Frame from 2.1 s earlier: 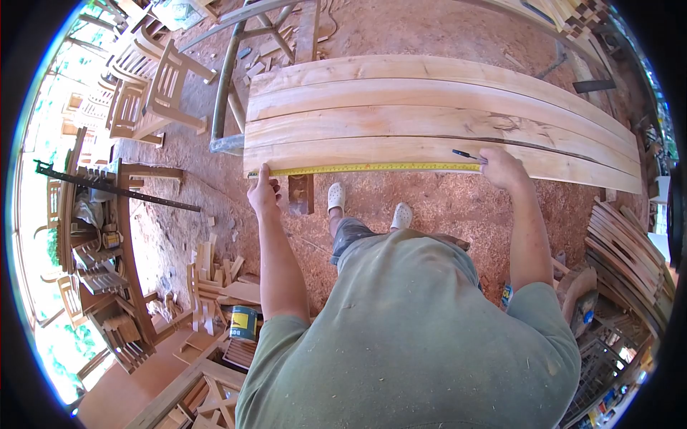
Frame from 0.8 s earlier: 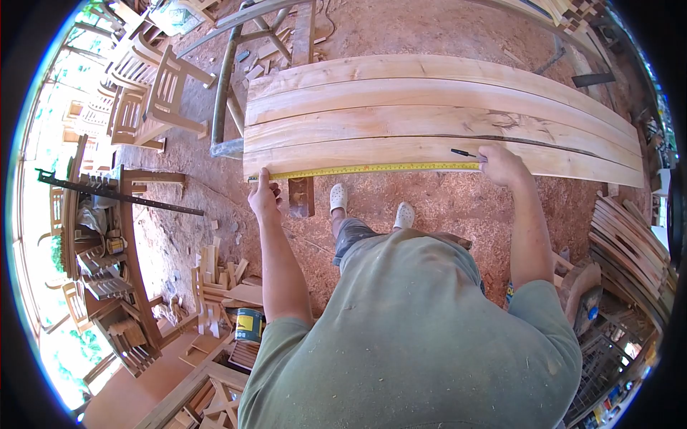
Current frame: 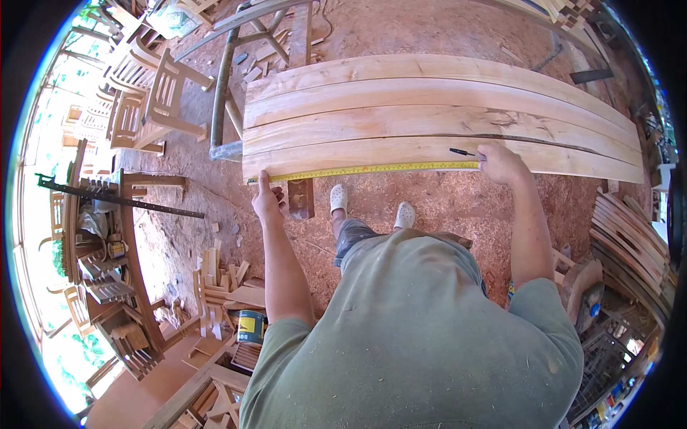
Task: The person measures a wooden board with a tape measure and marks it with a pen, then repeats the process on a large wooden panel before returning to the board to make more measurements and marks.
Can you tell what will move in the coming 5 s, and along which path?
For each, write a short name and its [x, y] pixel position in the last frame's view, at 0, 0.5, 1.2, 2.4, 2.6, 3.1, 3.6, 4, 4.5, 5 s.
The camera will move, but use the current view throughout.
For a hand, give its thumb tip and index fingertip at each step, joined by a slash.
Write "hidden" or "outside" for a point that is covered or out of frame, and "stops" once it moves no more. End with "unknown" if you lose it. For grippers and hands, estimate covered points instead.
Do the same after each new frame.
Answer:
yellow tape measure: [369, 168] [368, 168] [369, 168] [370, 168] [370, 168] [370, 168] [359, 169] [327, 163] [300, 48] outside
pen with black cap: [465, 152] [464, 153] [465, 152] [465, 152] [465, 152] [465, 153] [467, 151] [452, 161] [410, 93] [481, 19]
left hand: [264, 171]/[273, 182] [263, 171]/[272, 180] [263, 171]/[273, 181] [263, 170]/[275, 182] [263, 170]/[274, 181] [263, 170]/[275, 182] [264, 170]/[274, 183] [214, 158]/[223, 165] outside/[185, 3] [285, 113]/[279, 113]
right hand: [484, 165]/[485, 163] [484, 164]/[487, 161] [483, 165]/[485, 162] [485, 165]/[485, 161] [485, 165]/[486, 162] [484, 164]/[487, 162] [483, 164]/[486, 159] [461, 173]/[465, 171] [403, 113]/[403, 128] [467, 21]/[455, 38]

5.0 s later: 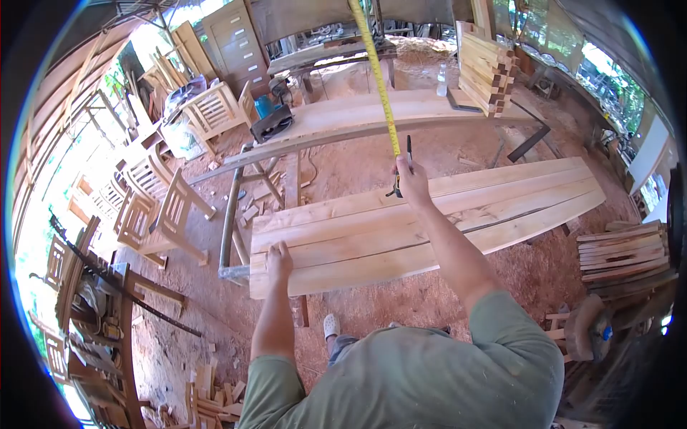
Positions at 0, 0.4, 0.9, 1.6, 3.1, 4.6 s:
yellow tape measure: [381, 88] [409, 57] [415, 41] [413, 52] [433, 122] [424, 51]
pen with black cap: [409, 151] [425, 124] [429, 106] [426, 119] [440, 171] [433, 113]
left hand: [284, 243]/[279, 244] [284, 252]/[282, 259] [284, 252]/[283, 260] [284, 252]/[285, 259] [283, 258]/[288, 265] [279, 259]/[282, 266]
right hand: [400, 157]/[395, 172] [416, 126]/[408, 140] [420, 106]/[414, 121] [415, 122]/[410, 133] [427, 171]/[420, 182] [423, 112]/[416, 124]

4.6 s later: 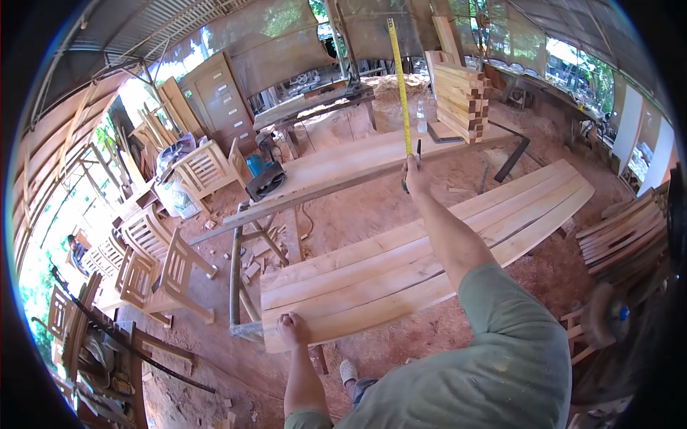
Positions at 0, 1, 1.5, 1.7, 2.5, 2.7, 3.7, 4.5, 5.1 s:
yellow tape measure: [403, 94] [407, 77] [405, 81] [405, 82] [407, 86] [408, 89] [410, 102] [356, 244] [346, 296]
pen with black cap: [419, 153] [425, 133] [424, 136] [424, 138] [424, 142] [425, 146] [426, 163] [404, 253] [404, 285]
right hand: [409, 155]/[404, 167] [416, 135]/[412, 149] [415, 138]/[411, 153] [415, 140]/[411, 154] [416, 145]/[411, 159] [415, 150]/[411, 163] [418, 166]/[414, 178] [404, 263]/[413, 274] [408, 291]/[420, 294]

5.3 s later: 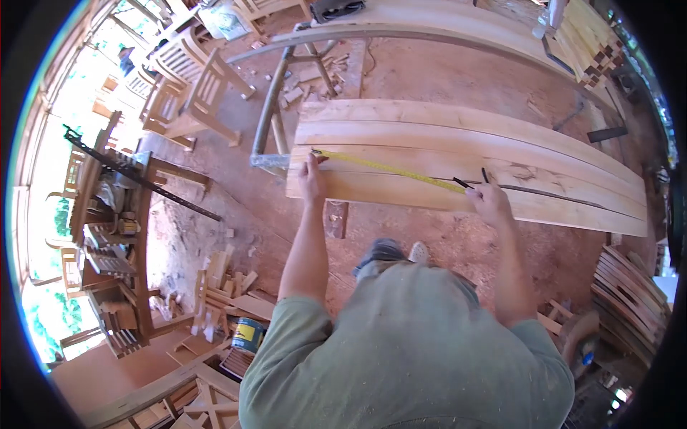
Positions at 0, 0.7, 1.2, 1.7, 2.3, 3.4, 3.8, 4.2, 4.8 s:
yellow tape measure: [397, 171] [398, 177] [374, 186] [383, 212] [479, 218] [571, 217] [584, 213] [581, 213] [511, 206]
pen with black cap: [465, 184] [467, 191] [471, 197] [431, 224] [517, 220] [610, 226] [604, 226] [603, 227] [581, 233]
left hand: [310, 154]/[326, 158] [313, 158]/[321, 160] [277, 169]/[278, 175] [323, 190]/[321, 196] [395, 249]/[381, 254] [458, 209]/[439, 210] [516, 201]/[497, 203] [514, 200]/[494, 200] [376, 197]/[361, 195]
right hand: [469, 191]/[478, 199] [468, 198]/[477, 202] [467, 207]/[475, 202] [434, 233]/[437, 233] [509, 207]/[498, 210] [603, 215]/[599, 212] [597, 216]/[592, 213] [594, 215]/[589, 213] [584, 217]/[570, 217]

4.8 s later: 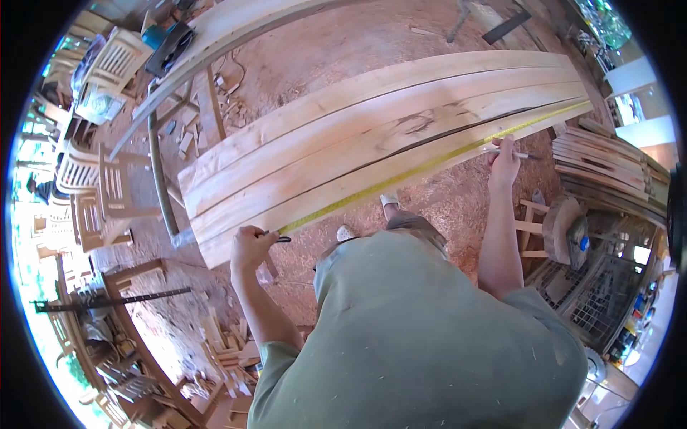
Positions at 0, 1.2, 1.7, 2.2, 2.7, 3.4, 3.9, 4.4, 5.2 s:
yellow tape measure: [413, 172] [416, 172] [413, 175] [411, 182] [365, 190] [362, 189] [403, 173] stops
pen with black cap: [513, 154] [439, 181] [436, 180] [436, 182] [451, 169] [438, 163] [433, 167] stops
left hand: [275, 235]/[263, 237] [256, 235]/[245, 235] [260, 240]/[251, 241] [264, 243]/[255, 242] [242, 243]/[231, 243] [237, 246]/[226, 241] [236, 247]/[228, 245] stops
right hand: [511, 137]/[494, 141] [436, 162]/[444, 153] [432, 163]/[441, 153] [432, 165]/[442, 152] [436, 161]/[459, 140] [425, 157]/[444, 136] [429, 158]/[447, 140] stops

